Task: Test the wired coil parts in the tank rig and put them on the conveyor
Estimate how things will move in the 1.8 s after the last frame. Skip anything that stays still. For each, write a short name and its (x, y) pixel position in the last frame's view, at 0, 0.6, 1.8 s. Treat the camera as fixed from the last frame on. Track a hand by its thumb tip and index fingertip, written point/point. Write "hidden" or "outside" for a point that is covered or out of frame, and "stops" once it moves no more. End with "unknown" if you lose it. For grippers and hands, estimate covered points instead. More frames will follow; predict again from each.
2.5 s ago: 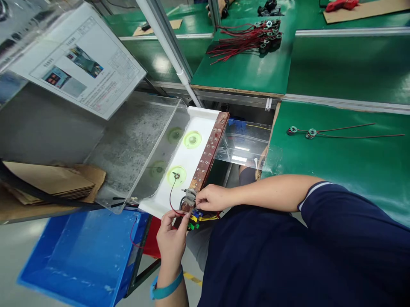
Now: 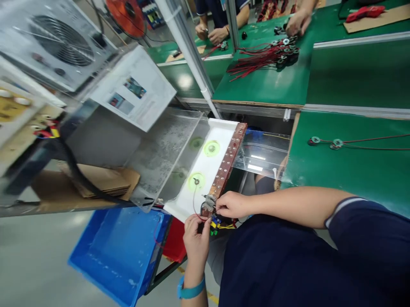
coil part with red and black wire: (196, 182) (194, 184) (183, 188)
left hand: (209, 218)/(208, 223) (208, 218)/(208, 224) (183, 200)/(189, 204)
right hand: (219, 212)/(220, 214) (214, 215)/(217, 212) (197, 185)/(193, 184)

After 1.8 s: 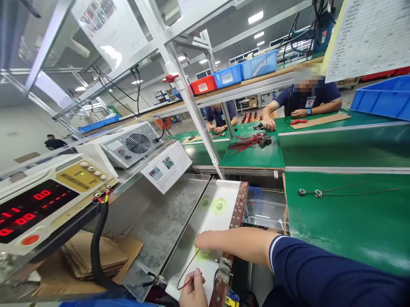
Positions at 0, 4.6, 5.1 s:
right hand: (207, 251)/(204, 248) (310, 206)/(311, 200) (307, 206)/(307, 200)

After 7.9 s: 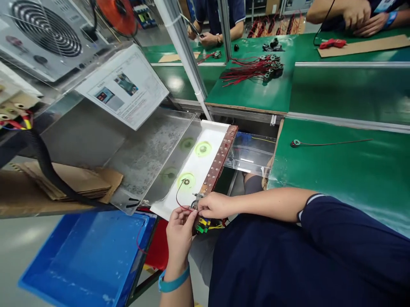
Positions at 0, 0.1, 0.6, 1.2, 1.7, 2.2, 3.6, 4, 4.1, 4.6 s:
coil part with red and black wire: (185, 182) (186, 182) (187, 182) (188, 182) (187, 182) (187, 181) (184, 183) (182, 183) (181, 182) (176, 184)
left hand: (196, 210)/(189, 208) (198, 212)/(193, 212) (198, 217)/(197, 222) (199, 218)/(197, 223) (200, 219)/(198, 223) (200, 219)/(198, 222) (196, 220)/(197, 226) (177, 205)/(179, 208) (173, 202)/(176, 204) (174, 202)/(179, 207)
right hand: (200, 215)/(203, 215) (200, 215)/(203, 215) (203, 214)/(204, 215) (207, 188)/(207, 189) (207, 189)/(206, 189) (207, 189)/(205, 189) (209, 186)/(207, 189) (189, 184)/(188, 178) (187, 186)/(187, 179) (187, 186)/(184, 183)

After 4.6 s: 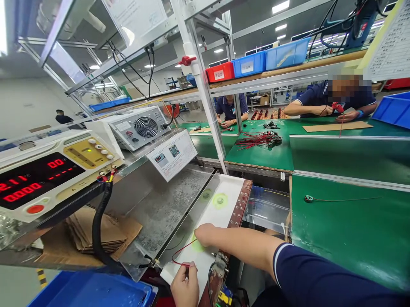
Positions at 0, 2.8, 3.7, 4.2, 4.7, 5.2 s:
coil part with red and black wire: (309, 199) (263, 222) (199, 246) (196, 236) (202, 237) (208, 237)
left hand: (192, 263)/(194, 271) (251, 255)/(235, 232) (218, 300)/(217, 293) unknown
right hand: (204, 243)/(200, 238) (262, 231)/(252, 219) (207, 246)/(202, 240) (193, 244)/(198, 240) (246, 221)/(245, 222) (246, 218)/(244, 219)

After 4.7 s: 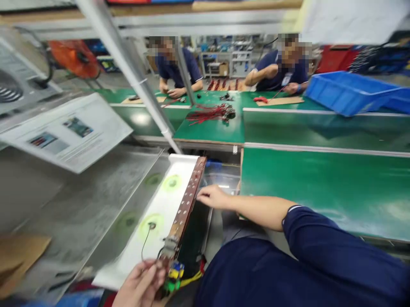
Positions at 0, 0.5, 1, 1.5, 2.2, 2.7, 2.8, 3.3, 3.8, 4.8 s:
coil part with red and black wire: (141, 231) (148, 230) (146, 232) (147, 231) (148, 230) (150, 230) stops

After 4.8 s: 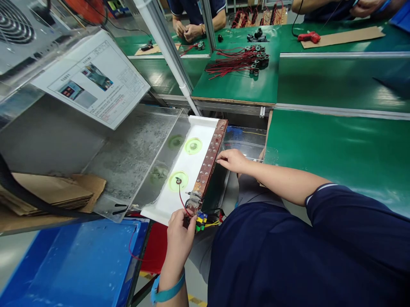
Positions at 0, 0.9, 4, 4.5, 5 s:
coil part with red and black wire: hidden hidden (339, 97) (301, 103) (207, 118)
right hand: (218, 161)/(217, 162) (219, 162)/(218, 163) (362, 91)/(365, 90) unknown

